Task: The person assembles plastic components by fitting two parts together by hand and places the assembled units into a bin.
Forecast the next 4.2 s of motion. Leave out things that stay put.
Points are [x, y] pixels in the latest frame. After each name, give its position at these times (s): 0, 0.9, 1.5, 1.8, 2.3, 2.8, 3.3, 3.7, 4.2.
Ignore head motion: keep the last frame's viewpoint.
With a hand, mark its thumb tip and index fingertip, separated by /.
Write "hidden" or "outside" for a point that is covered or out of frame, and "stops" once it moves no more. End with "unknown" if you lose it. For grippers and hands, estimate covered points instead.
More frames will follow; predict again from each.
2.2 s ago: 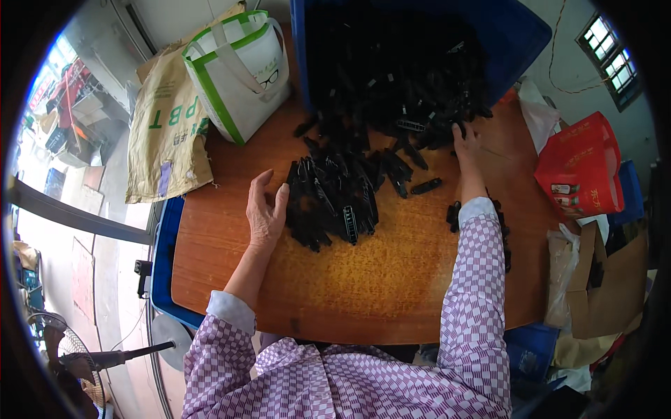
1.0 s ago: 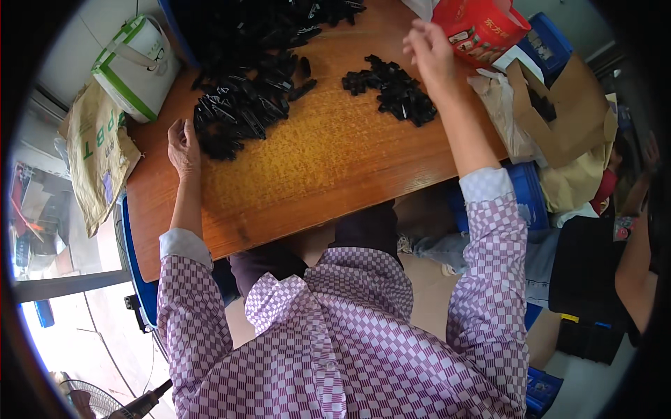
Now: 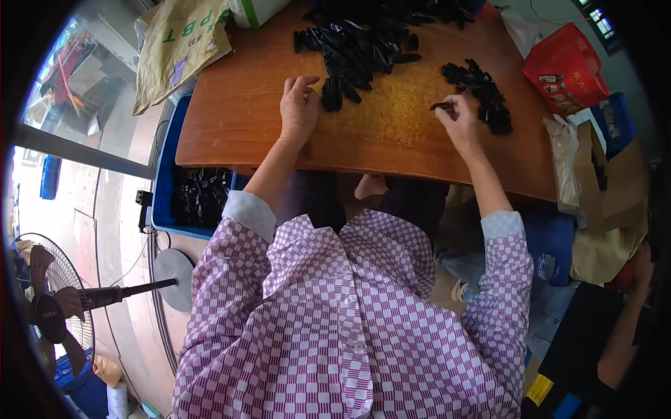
long black plastic shell: [331, 94] [360, 140] [361, 148] stops
long black plastic shell: hidden [340, 98] [340, 98] [340, 98] [346, 100] [329, 118] [379, 135] [384, 126] [371, 130]
small black plastic clip: [441, 106] [422, 127] [384, 150] [385, 156] hidden hidden hidden hidden hidden
small black plastic clip: hidden hidden hidden hidden hidden [446, 104] [413, 133] [430, 119] [392, 135]
left hand: [311, 91]/[317, 79] [355, 145]/[353, 131] [349, 156]/[345, 145] [353, 158]/[349, 149] [347, 130]/[342, 113] [325, 130]/[321, 117] [363, 138]/[366, 131] [370, 136]/[372, 127] [355, 138]/[353, 129]
right hand: [436, 110]/[440, 106] [417, 132]/[422, 123] [384, 157]/[394, 148] [381, 164]/[387, 153] [445, 119]/[443, 111] [450, 108]/[446, 99] [415, 132]/[412, 126] [424, 128]/[425, 125] [392, 141]/[397, 132]

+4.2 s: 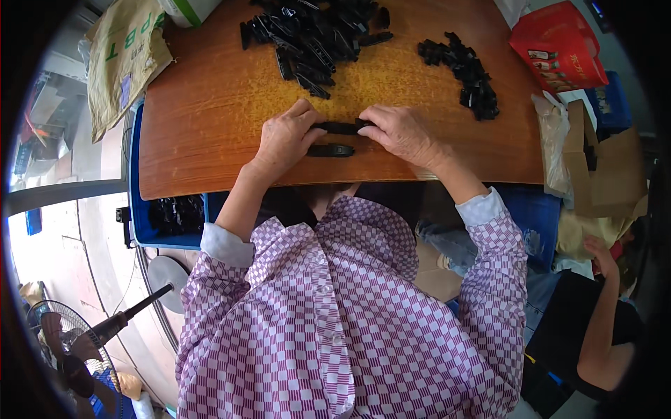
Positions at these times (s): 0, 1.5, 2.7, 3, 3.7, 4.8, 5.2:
long black plastic shell: [312, 87] [338, 107] [333, 108] [340, 119] stops
long black plastic shell: hidden [315, 76] [315, 76] [315, 76] [326, 70] [343, 101] [345, 100]
small black plastic clip: hidden [438, 84] [347, 114] hidden hidden hidden hidden
small black plastic clip: hidden hidden hidden hidden [426, 72] [400, 85] [371, 100]
left hand: [321, 131]/[319, 120] [329, 110]/[329, 100] [323, 119]/[322, 109] [317, 105]/[317, 91] [330, 77]/[323, 55] [331, 107]/[327, 97] [332, 106]/[329, 98]
right hand: [363, 132]/[368, 120] [433, 87]/[433, 80] [348, 123]/[353, 113] [377, 80]/[389, 77] [425, 71]/[429, 69] [395, 91]/[399, 83] [374, 106]/[376, 95]

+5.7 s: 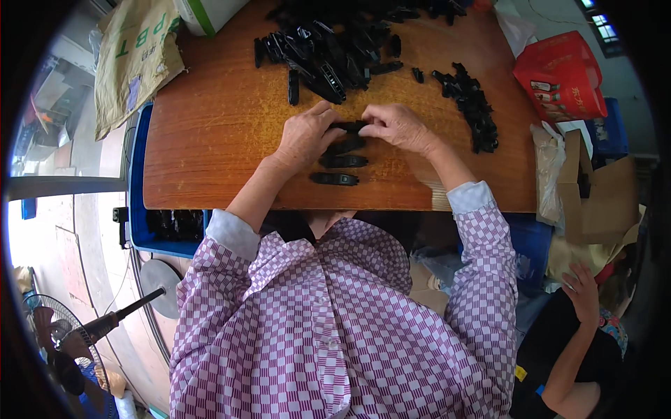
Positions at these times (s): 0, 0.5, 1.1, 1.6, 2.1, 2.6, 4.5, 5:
long black plastic shell: [349, 127] [367, 145] [367, 145] [367, 145] [367, 145] [367, 145] [367, 145] hidden
long black plastic shell: [322, 90] [324, 109] [369, 130] [362, 129] [364, 126] [371, 133] [371, 133] hidden
long black plastic shell: hidden hidden hidden hidden hidden [328, 83] [367, 120] [377, 124]
small black plastic clip: [417, 74] [417, 82] [412, 111] [388, 126] [373, 128] hidden hidden hidden
small black plastic clip: hidden hidden hidden hidden hidden [438, 76] [378, 119] hidden
left hand: [340, 127]/[335, 114] [324, 120]/[319, 103] [361, 130]/[358, 118] [351, 131]/[348, 122] [352, 132]/[350, 123] [334, 79]/[316, 73] [360, 122]/[358, 112] [380, 166]/[377, 126]
right hand: [362, 122]/[368, 114] [414, 83]/[417, 77] [409, 114]/[414, 114] [386, 132]/[389, 125] [369, 135]/[378, 128] [438, 85]/[443, 81] [375, 125]/[382, 115] [391, 128]/[388, 121]

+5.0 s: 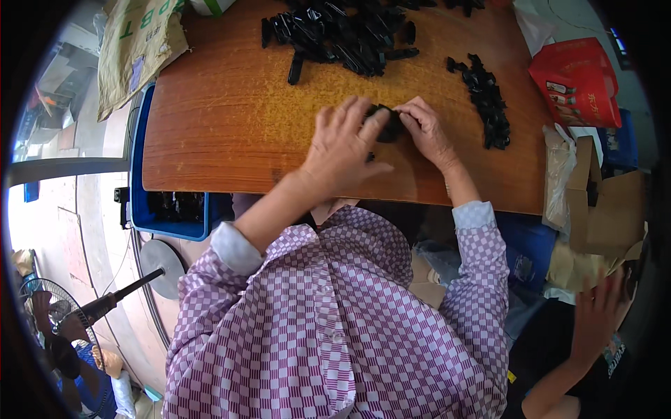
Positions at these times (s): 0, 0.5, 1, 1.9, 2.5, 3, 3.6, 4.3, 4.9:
bunch of assembled black plastic units: [385, 130] [308, 128] [145, 143] hidden hidden hidden hidden hidden hidden
small black plastic clip: hidden hidden hidden hidden hidden hidden hidden [479, 74] [360, 136]
pile of small black clips: [484, 97] [484, 97] [484, 97] [492, 112] [490, 116] [467, 119] stops
pair of long black plastic shells: hidden hidden hidden hidden hidden hidden hidden [283, 46] [267, 64]
left hand: [385, 156]/[383, 115] [364, 152]/[362, 124] [152, 148]/[141, 134] [297, 37]/[286, 20] [292, 38]/[280, 21] [290, 46]/[278, 28] [286, 44]/[273, 28] [292, 47]/[288, 34] [307, 102]/[294, 86]
right hand: [399, 118]/[396, 110] [396, 126]/[390, 123] [400, 124]/[395, 121] [437, 68]/[450, 52] [437, 81]/[443, 70] [458, 110]/[473, 89] [497, 105]/[498, 97] [475, 78]/[480, 68] [363, 138]/[359, 128]

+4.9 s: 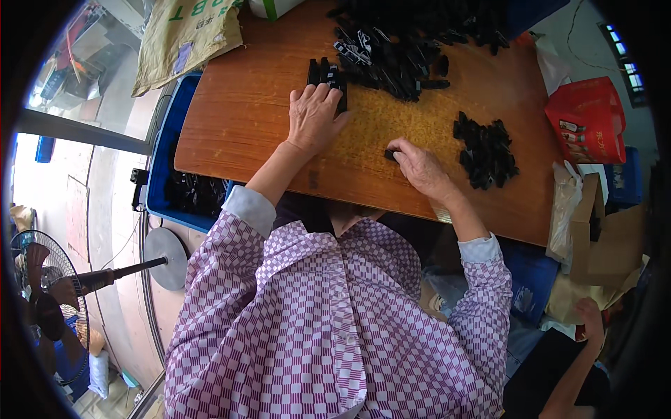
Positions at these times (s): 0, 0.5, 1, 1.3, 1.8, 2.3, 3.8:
long black plastic shell: [342, 94] [348, 135] [358, 149] [360, 152] stops
long black plastic shell: [333, 76] [334, 86] [334, 86] [334, 86] [334, 86] [335, 83] [368, 135]
small black plastic clip: [391, 154] [395, 146] [402, 151] [384, 152] [369, 153] hidden hidden
small black plastic clip: hidden hidden hidden hidden hidden [467, 151] [446, 189]
left hand: [347, 115]/[337, 98] [348, 147]/[347, 127] [349, 150]/[353, 134] [346, 153]/[347, 140] [347, 154]/[348, 143] [336, 100]/[323, 92] [353, 135]/[353, 123]
right hand: [394, 156]/[392, 147] [402, 152]/[406, 140] [402, 157]/[404, 143] [381, 159]/[383, 148] [363, 158]/[371, 150] [461, 156]/[468, 152] [446, 192]/[443, 173]

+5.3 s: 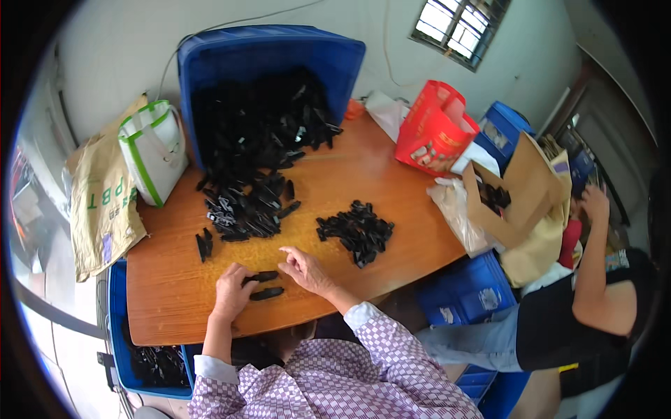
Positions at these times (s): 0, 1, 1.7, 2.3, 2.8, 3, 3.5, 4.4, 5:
right hand: [278, 265]/[281, 252] [358, 270]/[402, 215] [314, 268]/[310, 276] [309, 275]/[311, 277] [308, 271]/[308, 272] [308, 272]/[309, 274] [308, 274]/[310, 275] [331, 287]/[356, 250] [375, 376]/[456, 382]

